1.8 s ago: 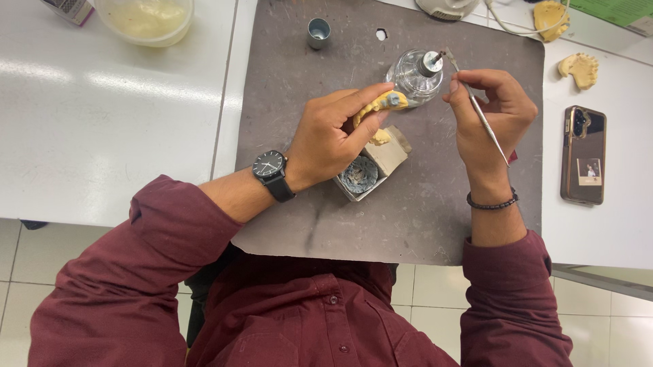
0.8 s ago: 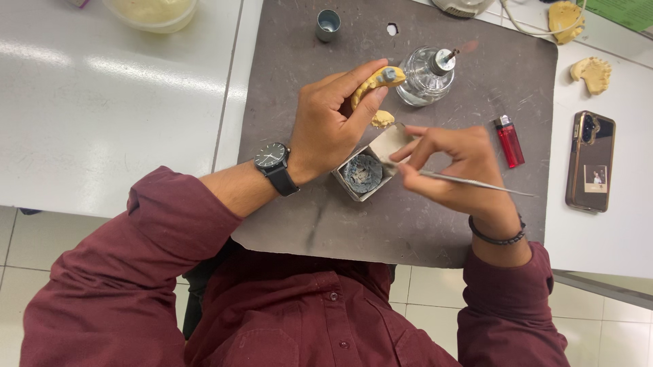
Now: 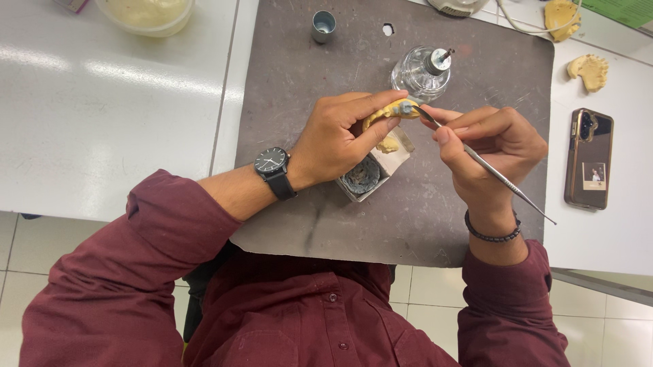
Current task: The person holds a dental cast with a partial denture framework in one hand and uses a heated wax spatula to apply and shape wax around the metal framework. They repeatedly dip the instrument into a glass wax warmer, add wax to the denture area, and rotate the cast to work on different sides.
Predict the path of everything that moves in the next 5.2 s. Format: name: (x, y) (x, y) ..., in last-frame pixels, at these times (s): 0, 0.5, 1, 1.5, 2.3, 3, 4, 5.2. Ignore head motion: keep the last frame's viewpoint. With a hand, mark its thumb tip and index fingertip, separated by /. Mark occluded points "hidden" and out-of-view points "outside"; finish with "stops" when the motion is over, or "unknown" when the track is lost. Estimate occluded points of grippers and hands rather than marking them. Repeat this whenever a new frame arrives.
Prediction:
metal wax spatula: (484, 163) (483, 163) (485, 167) (482, 164) (485, 169) (483, 170) (483, 170) (490, 124)
right hand: (443, 123)/(458, 138) (443, 124)/(458, 136) (443, 126)/(458, 139) (443, 125)/(458, 136) (441, 127)/(457, 138) (439, 129)/(454, 140) (437, 129)/(453, 141) (462, 83)/(476, 90)

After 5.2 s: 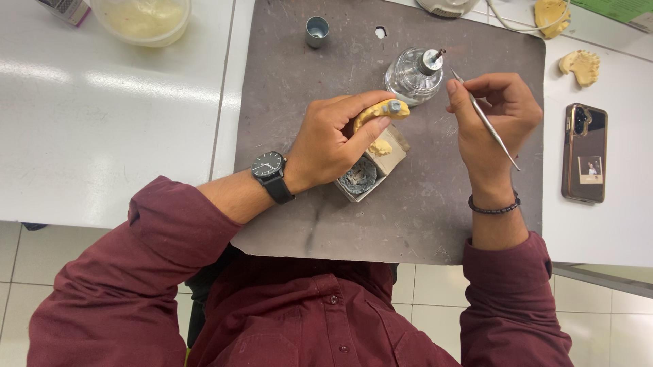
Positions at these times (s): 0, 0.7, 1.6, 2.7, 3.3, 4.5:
yellow dental cast with blue wax: (379, 109) (382, 110) (357, 74) (386, 110) (386, 114) (386, 118)
metal wax spatula: (485, 120) (477, 110) (433, 184) (468, 176) (462, 179) (462, 185)
left hand: (383, 124)/(393, 96) (386, 125)/(396, 94) (367, 84)/(366, 54) (387, 124)/(400, 86) (387, 128)/(401, 92) (387, 131)/(401, 95)
right hand: (455, 81)/(469, 88) (454, 81)/(467, 80) (391, 170)/(407, 175) (430, 135)/(447, 141) (423, 137)/(440, 141) (425, 142)/(440, 148)

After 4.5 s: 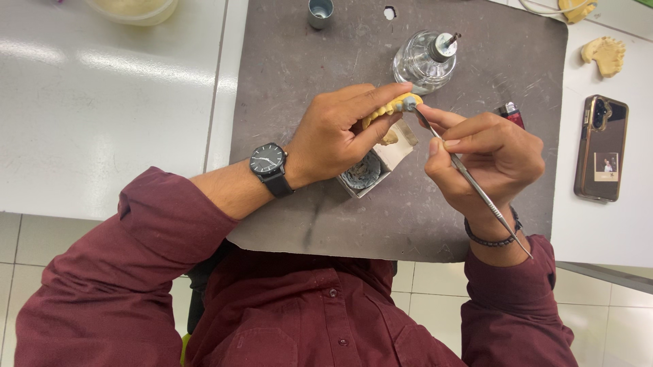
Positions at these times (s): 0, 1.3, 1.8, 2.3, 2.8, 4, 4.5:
yellow dental cast with blue wax: (393, 106) (393, 105) (394, 104) (393, 105) (393, 105) (393, 106) (381, 101)
metal wax spatula: (472, 181) (474, 183) (474, 182) (474, 183) (474, 184) (475, 184) (496, 152)
right hand: (435, 134)/(450, 141) (433, 133)/(449, 139) (434, 131)/(449, 139) (435, 132)/(451, 140) (433, 135)/(448, 141) (438, 133)/(454, 139) (477, 105)/(499, 111)

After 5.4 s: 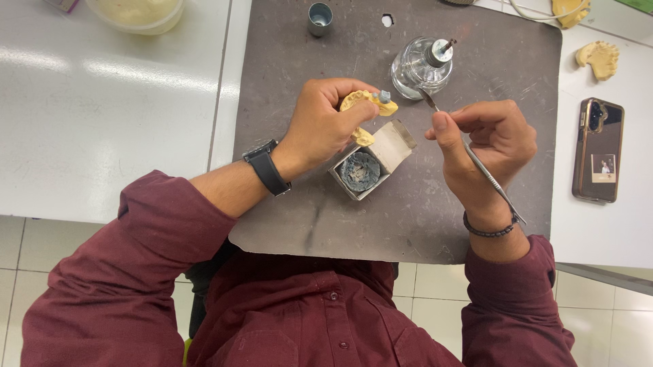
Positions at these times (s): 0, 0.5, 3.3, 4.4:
yellow dental cast with blue wax: (363, 101) (370, 110) (393, 105) (379, 100)
metal wax spatula: (474, 158) (454, 152) (459, 158) (437, 131)
left hand: (375, 107)/(383, 103) (382, 121)/(395, 108) (294, 269)/(74, 188) (352, 108)/(401, 73)
right hand: (443, 112)/(460, 117) (403, 131)/(423, 112) (419, 127)/(454, 123) (393, 110)/(419, 92)

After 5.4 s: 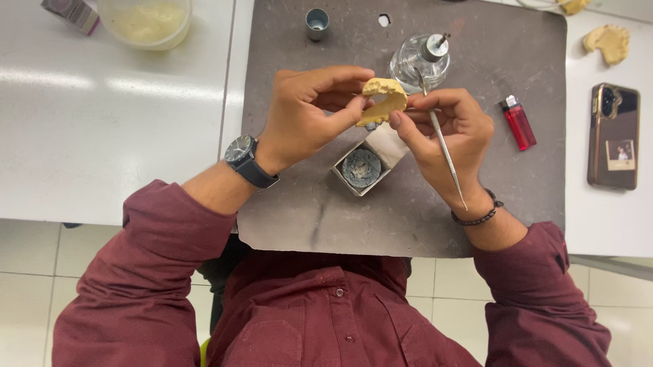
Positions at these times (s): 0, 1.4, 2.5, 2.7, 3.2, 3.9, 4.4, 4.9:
yellow dental cast with blue wax: (386, 99) (384, 100) (375, 99) (374, 102) (365, 82) (366, 81) (362, 78) (348, 56)
metal wax spatula: (442, 140) (439, 137) (438, 135) (441, 138) (499, 108) (483, 91) (484, 101) (435, 172)
left hand: (361, 98)/(373, 71) (360, 101)/(373, 69) (366, 108)/(371, 92) (366, 109)/(370, 97) (359, 95)/(360, 75) (361, 93)/(362, 74) (357, 90)/(356, 70) (346, 67)/(343, 46)
right hand: (399, 115)/(419, 101) (400, 107)/(413, 98) (398, 109)/(415, 94) (399, 113)/(417, 97) (481, 63)/(485, 68) (462, 64)/(476, 60) (457, 68)/(471, 62) (388, 161)/(403, 164)

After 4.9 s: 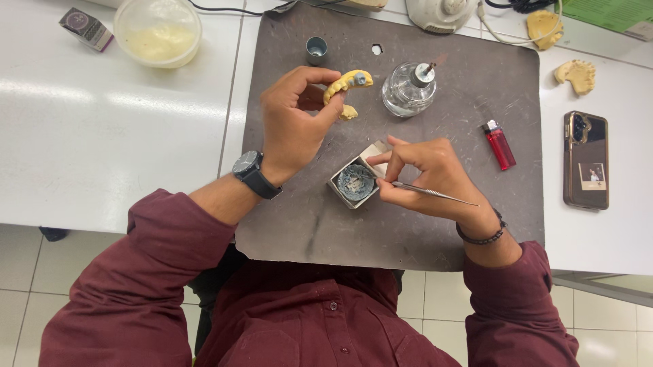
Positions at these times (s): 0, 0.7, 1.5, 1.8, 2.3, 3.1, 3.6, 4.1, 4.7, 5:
yellow dental cast with blue wax: (344, 83) (349, 88) (372, 122) (372, 123) (372, 123) (371, 122) (364, 113) (362, 108) (354, 97) (354, 97)
metal wax spatula: (423, 191) (424, 189) (452, 181) (450, 182) (449, 182) (453, 182) (474, 118) (477, 124) (426, 193) (424, 193)
left hand: (342, 93)/(339, 74) (348, 98)/(348, 78) (367, 132)/(375, 110) (366, 131)/(374, 111) (367, 132)/(373, 112) (366, 131)/(375, 110) (362, 120)/(367, 100) (359, 116)/(364, 96) (352, 104)/(354, 84) (352, 106)/(354, 84)
right hand: (379, 179)/(394, 183) (383, 177)/(398, 182) (413, 145)/(426, 150) (410, 147)/(422, 151) (409, 146)/(420, 151) (414, 145)/(428, 150) (450, 88)/(456, 88) (449, 91)/(458, 95) (381, 185)/(398, 186) (381, 185)/(398, 186)

